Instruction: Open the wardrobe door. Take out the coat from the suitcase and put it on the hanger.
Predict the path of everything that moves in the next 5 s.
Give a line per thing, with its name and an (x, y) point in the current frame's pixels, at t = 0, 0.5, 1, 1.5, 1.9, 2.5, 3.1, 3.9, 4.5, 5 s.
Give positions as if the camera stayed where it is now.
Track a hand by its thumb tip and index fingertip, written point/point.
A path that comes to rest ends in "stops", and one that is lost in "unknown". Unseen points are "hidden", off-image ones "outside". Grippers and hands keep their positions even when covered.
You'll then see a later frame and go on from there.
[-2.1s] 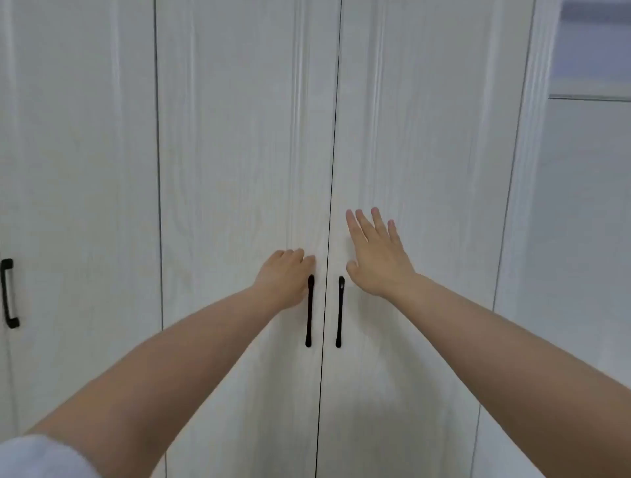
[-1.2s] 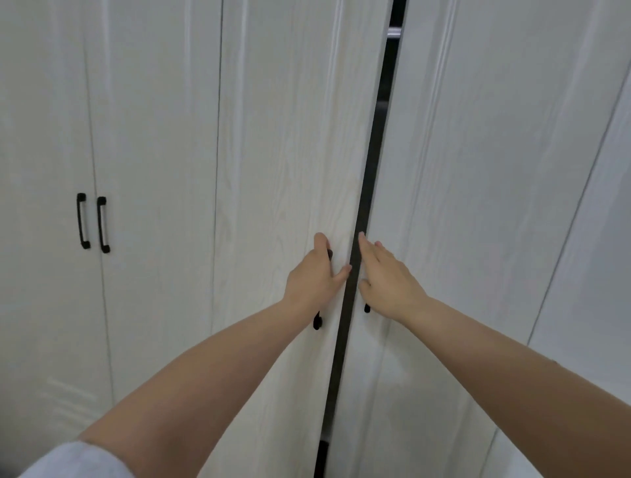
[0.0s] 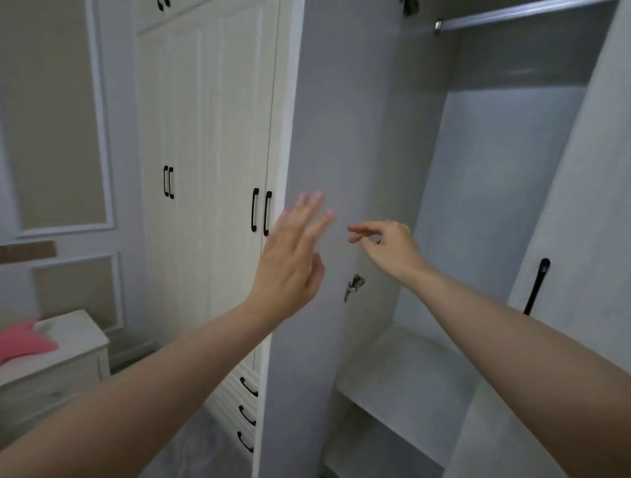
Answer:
white wardrobe door (left-hinged): (320, 237) (321, 208) (321, 208) (321, 208) hidden hidden hidden hidden hidden hidden
white wardrobe door (right-hinged): (587, 286) (587, 286) outside outside outside outside outside outside stops
left hand: (313, 252)/(327, 209) (397, 272)/(410, 243) (438, 288)/(445, 258) (485, 331)/(497, 291) (615, 415)/outside outside outside outside unknown
right hand: (364, 235)/(349, 228) (476, 265)/(468, 253) (508, 299)/(537, 279) (551, 337)/(567, 321) outside outside outside unknown

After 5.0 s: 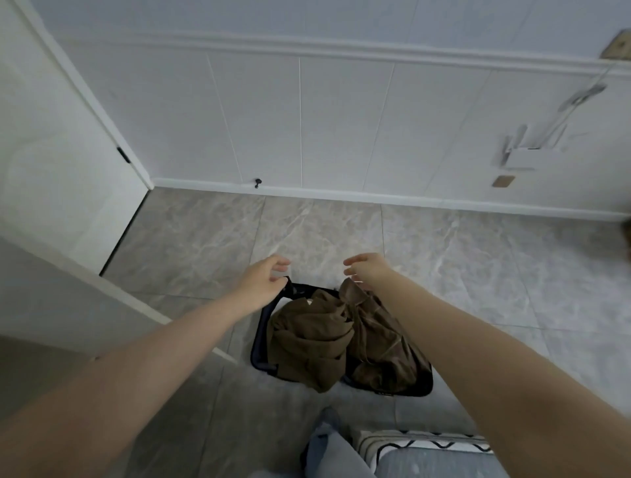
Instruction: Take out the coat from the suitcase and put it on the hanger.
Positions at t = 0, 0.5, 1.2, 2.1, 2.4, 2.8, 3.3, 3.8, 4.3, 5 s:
olive-brown blazer coat: (309, 338) (309, 338) (309, 338) (309, 338) (311, 328) (303, 313) (317, 304) (329, 322) (340, 338) (395, 387)
left hand: (283, 277)/(289, 262) (302, 272)/(307, 263) (275, 309)/(279, 303) (265, 346)/(266, 339) (261, 352)/(263, 350) (282, 305)/(272, 309) (309, 288)/(313, 283) (331, 319)/(348, 318) (338, 303)/(344, 318) (402, 344)/(399, 345)
right hand: (351, 272)/(343, 268) (370, 288)/(361, 284) (324, 327)/(320, 329) (291, 344)/(299, 325) (293, 335)/(302, 327) (303, 321)/(301, 319) (320, 294)/(317, 295) (340, 317)/(343, 331) (374, 290)/(365, 293) (501, 353)/(492, 377)

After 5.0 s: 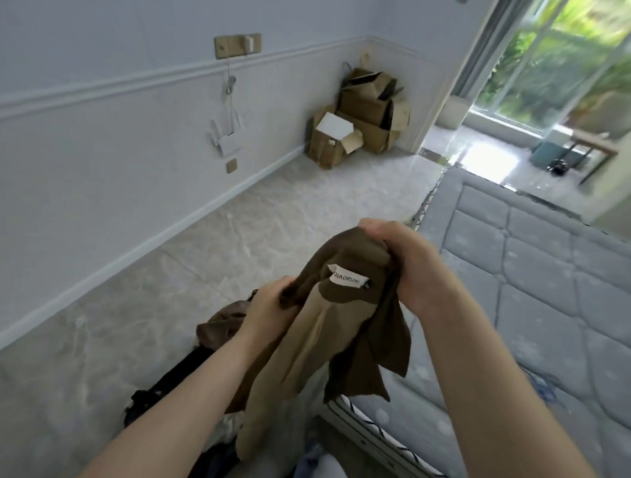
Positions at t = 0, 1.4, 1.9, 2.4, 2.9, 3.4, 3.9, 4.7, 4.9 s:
olive-brown blazer coat: (325, 325) (551, 363) (484, 368) (495, 380) (507, 388) (492, 389) (486, 387) (482, 370) (482, 362)
blue clothes hanger: hidden (520, 417) (520, 417) (520, 417) (520, 417) (520, 417) (517, 389) (568, 338) (586, 323)
left hand: (306, 298)/(305, 300) (572, 242)/(595, 238) (518, 264)/(525, 260) (575, 307)/(572, 299) (567, 329)/(555, 316) (516, 338)/(511, 345) (498, 334)/(496, 339) (494, 285)/(490, 282) (494, 273)/(499, 268)
right hand: (362, 231)/(368, 246) outside (564, 346)/(555, 334) (593, 403)/(583, 396) (590, 421)/(574, 414) (534, 404)/(525, 397) (523, 387)/(528, 388) (589, 325)/(578, 320) (605, 308)/(598, 298)

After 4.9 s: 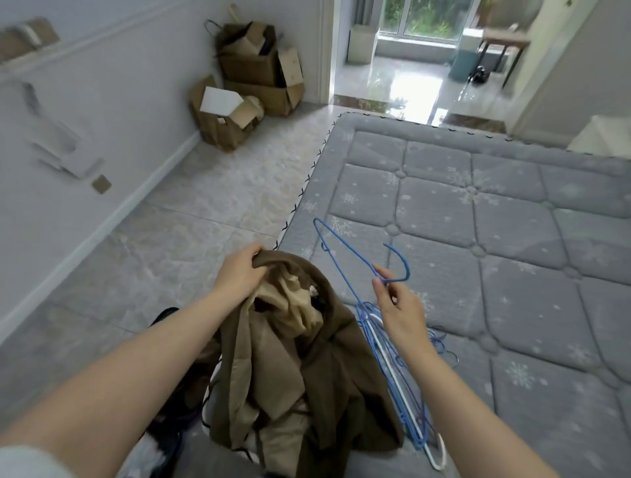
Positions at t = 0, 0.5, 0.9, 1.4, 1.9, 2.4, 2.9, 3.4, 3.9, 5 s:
olive-brown blazer coat: (301, 365) (282, 363) (275, 365) (279, 364) (274, 353) (276, 346) (288, 349) (304, 325) (294, 288) (269, 249)
blue clothes hanger: (369, 301) (339, 311) (314, 317) (317, 307) (320, 271) (332, 270) (294, 266) (309, 232) (306, 179) (310, 98)
left hand: (268, 268)/(267, 263) (239, 233)/(239, 227) (272, 256)/(278, 240) (268, 260)/(278, 247) (254, 234)/(244, 237) (260, 239)/(249, 246) (222, 243)/(220, 244) (240, 223)/(234, 225) (229, 184)/(232, 193) (183, 21)/(186, 35)
right hand: (376, 280)/(369, 270) (352, 285)/(342, 295) (315, 276)/(304, 280) (314, 275)/(301, 276) (360, 324)/(363, 313) (325, 313)/(340, 296) (382, 297)/(375, 300) (382, 236)/(378, 238) (372, 185)/(386, 162) (414, 105)/(385, 87)

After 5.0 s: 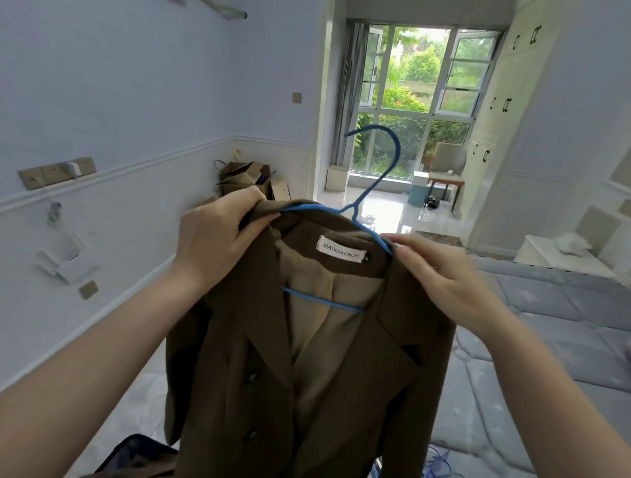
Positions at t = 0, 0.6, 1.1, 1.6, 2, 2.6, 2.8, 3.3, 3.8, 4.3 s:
olive-brown blazer coat: (311, 345) (316, 328) (303, 355) outside hidden hidden hidden hidden hidden hidden
blue clothes hanger: (340, 246) (328, 222) (297, 253) outside hidden hidden hidden hidden hidden hidden
left hand: (272, 208)/(266, 211) (253, 214)/(247, 216) (212, 256)/(188, 265) outside unknown
right hand: (401, 253)/(381, 240) (406, 228)/(405, 238) (365, 252)/(357, 243) (212, 407)/(215, 387) unknown

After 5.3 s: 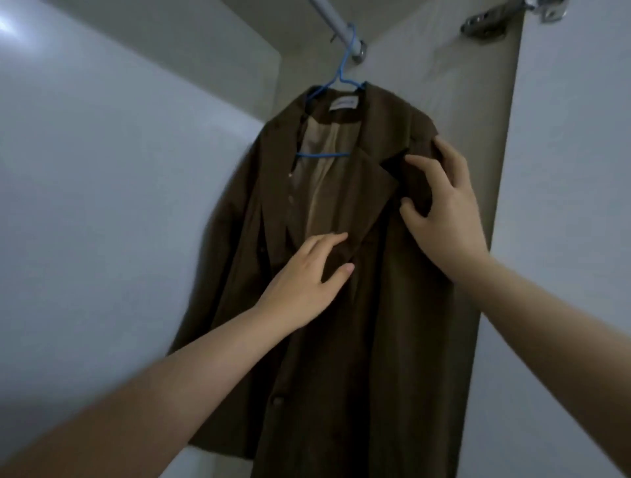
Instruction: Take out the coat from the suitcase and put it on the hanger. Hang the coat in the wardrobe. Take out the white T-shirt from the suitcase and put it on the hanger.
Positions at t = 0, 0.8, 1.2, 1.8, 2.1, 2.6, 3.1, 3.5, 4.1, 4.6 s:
left hand: (352, 262)/(347, 230) outside outside unknown
right hand: (403, 200)/(408, 157) outside outside unknown

